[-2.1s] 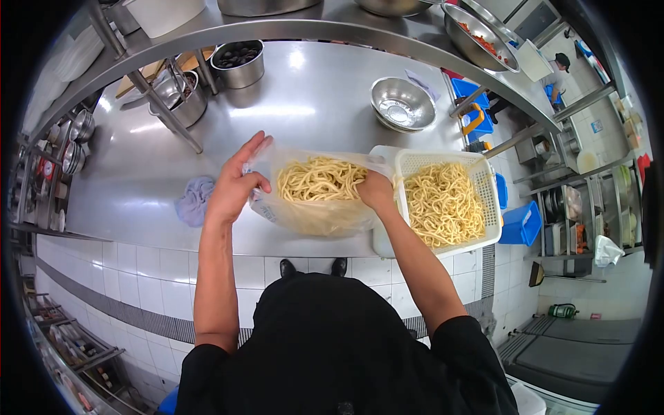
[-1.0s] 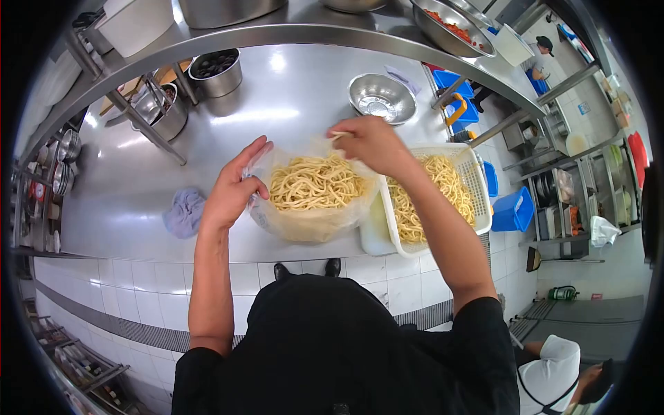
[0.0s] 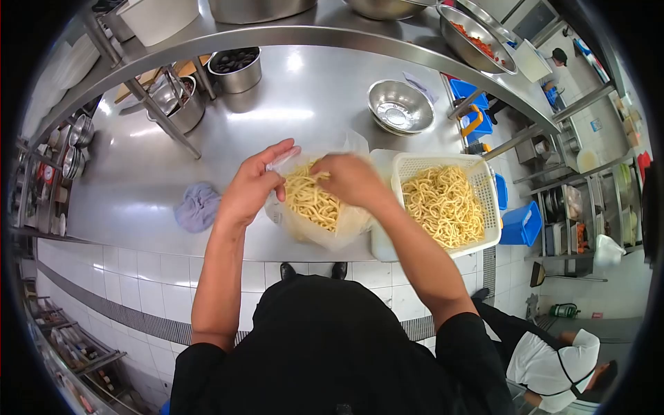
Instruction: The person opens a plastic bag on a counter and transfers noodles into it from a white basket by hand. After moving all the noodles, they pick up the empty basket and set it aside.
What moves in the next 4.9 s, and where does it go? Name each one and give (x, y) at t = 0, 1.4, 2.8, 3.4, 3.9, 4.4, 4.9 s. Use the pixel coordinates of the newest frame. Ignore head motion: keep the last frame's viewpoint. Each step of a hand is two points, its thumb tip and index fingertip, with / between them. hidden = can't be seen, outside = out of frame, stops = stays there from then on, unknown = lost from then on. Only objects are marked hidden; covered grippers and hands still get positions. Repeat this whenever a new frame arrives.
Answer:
clear plastic bag: (320, 203) (340, 196) (339, 201) (324, 207) (312, 202) (322, 199) (314, 200)
bunch of yellow noodles: (443, 204) (441, 204) (561, 124) (410, 82) (322, 194) (314, 189) (314, 189)
left hand: (278, 181)/(293, 143) (278, 181)/(288, 154) (276, 154)/(279, 128) (255, 138)/(271, 120) (230, 146)/(244, 128) (261, 137)/(269, 120) (239, 158)/(253, 136)
right hand: (321, 184)/(318, 173) (446, 198)/(455, 185) (601, 106)/(587, 92) (427, 75)/(409, 46) (360, 192)/(356, 167) (359, 139)/(353, 132) (372, 177)/(373, 164)

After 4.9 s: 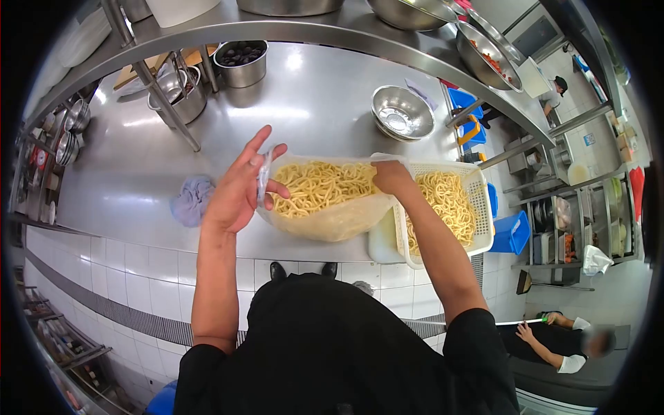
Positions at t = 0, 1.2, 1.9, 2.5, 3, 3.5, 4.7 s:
clear plastic bag: (327, 199) (355, 188) (356, 186) (358, 185) (359, 183) (358, 183) (366, 185)
bunch of yellow noodles: (324, 186) (439, 210) (450, 212) (438, 211) (431, 210) (426, 216) (426, 216)
left hand: (256, 152)/(267, 130) (279, 153)/(280, 129) (278, 145)/(276, 123) (282, 143)/(279, 124) (284, 142)/(279, 124) (282, 146)/(277, 128) (303, 141)/(289, 123)
right hand: (374, 180)/(374, 167) (418, 213)/(435, 183) (478, 205)/(485, 187) (457, 200)/(457, 196) (441, 213)/(442, 213) (458, 206)/(460, 193) (498, 183)/(495, 184)

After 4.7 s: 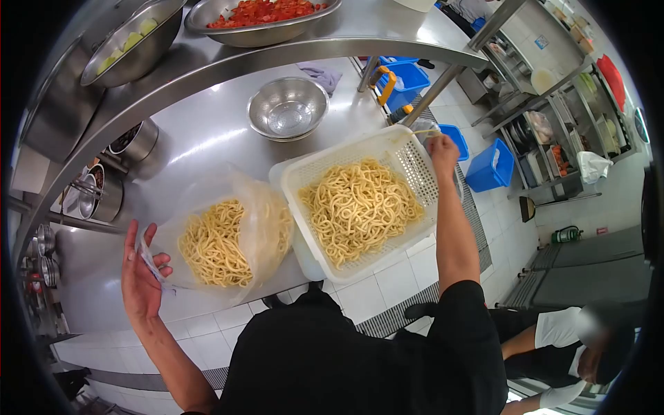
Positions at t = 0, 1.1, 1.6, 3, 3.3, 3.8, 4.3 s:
clear plastic bag: (228, 238) (213, 246) (201, 254) (195, 292) (181, 282) (188, 270) (193, 264)
bunch of yellow noodles: (359, 209) (355, 205) (344, 200) (140, 256) (208, 245) (186, 265) (326, 209)
left hand: (131, 249)/(134, 221) (127, 254)/(134, 222) (120, 260)/(128, 223) (98, 263)/(111, 226) (97, 282)/(109, 242) (103, 278)/(115, 237) (109, 266)/(120, 229)
right hand: (436, 135)/(433, 137) (374, 203)/(392, 180) (370, 178)/(362, 164) (152, 246)/(144, 211) (240, 236)/(241, 200) (253, 175)/(260, 158) (319, 208)/(331, 174)

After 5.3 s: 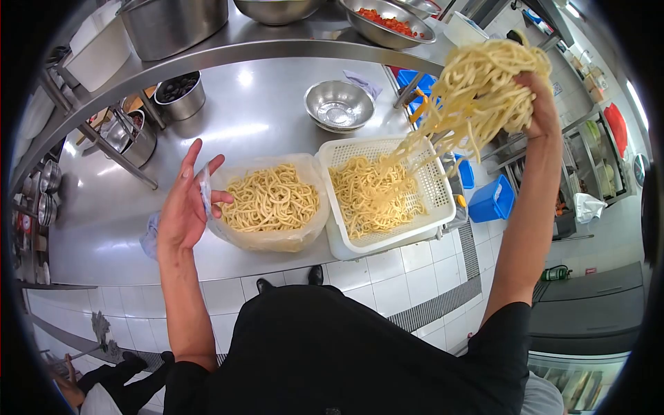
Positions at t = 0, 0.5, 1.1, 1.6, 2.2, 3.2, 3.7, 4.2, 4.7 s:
clear plastic bag: (271, 203) (257, 214) (248, 206) (255, 204) (245, 211) (252, 202) (250, 205) (242, 208) (242, 206)
bunch of yellow noodles: (485, 91) (321, 98) (260, 197) (323, 160) (257, 192) (236, 196) stops
left hand: (186, 165)/(199, 142) (178, 157)/(197, 134) (159, 167)/(181, 145) (173, 162)/(190, 141) (169, 161)/(189, 137) (165, 184)/(181, 162) (163, 192)/(177, 170) (174, 176)/(186, 153) (173, 172)/(188, 147)
right hand: (515, 74)/(501, 61) (348, 82)/(333, 74) (315, 202)/(306, 157) (333, 146)/(324, 140) (250, 218)/(237, 193) (345, 190)/(345, 190) (334, 201)/(337, 191) (259, 165)/(249, 157) (263, 210)/(254, 194)

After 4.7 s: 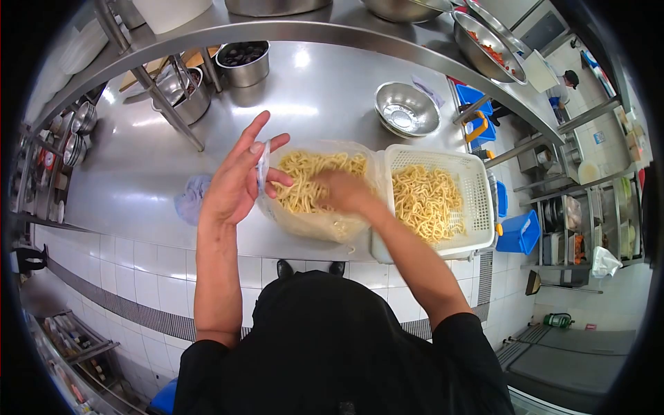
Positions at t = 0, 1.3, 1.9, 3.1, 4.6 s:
clear plastic bag: (320, 193) (344, 189) (343, 192) (323, 199) (339, 194)
bunch of yellow noodles: (311, 181) (416, 208) (474, 156) (320, 190) (456, 171)
left hand: (255, 141)/(267, 117) (266, 150)/(268, 126) (285, 141)/(288, 118) (253, 152)/(267, 123) (264, 139)/(276, 115)
right hand: (322, 198)/(314, 179) (406, 200)/(409, 183) (480, 151)/(472, 127) (357, 196)/(345, 186) (459, 169)/(447, 152)

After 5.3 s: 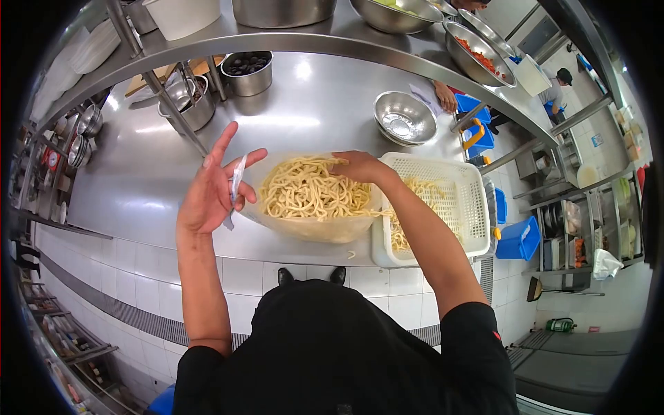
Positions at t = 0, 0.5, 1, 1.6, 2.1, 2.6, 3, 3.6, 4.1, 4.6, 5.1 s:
clear plastic bag: (313, 197) (323, 195) (322, 196) (321, 193) (327, 190) (332, 188) (335, 187) (320, 192) (322, 189) stops
bunch of yellow noodles: (314, 188) (314, 188) (314, 188) (314, 188) (314, 188) (411, 215) (415, 224) (367, 147) (323, 178) stops
left hand: (206, 152)/(235, 126) (235, 150)/(252, 130) (243, 155)/(258, 132) (251, 154)/(267, 134) (233, 158)/(246, 138) unknown
right hand: (330, 170)/(335, 155) (387, 206)/(392, 178) (355, 167)/(350, 159) (365, 173)/(356, 157) (400, 180)/(402, 176) (400, 213)/(399, 194) (417, 228)/(413, 217) (368, 166)/(356, 145) (387, 155)/(386, 144) (383, 151)/(383, 148) (348, 185)/(356, 155)

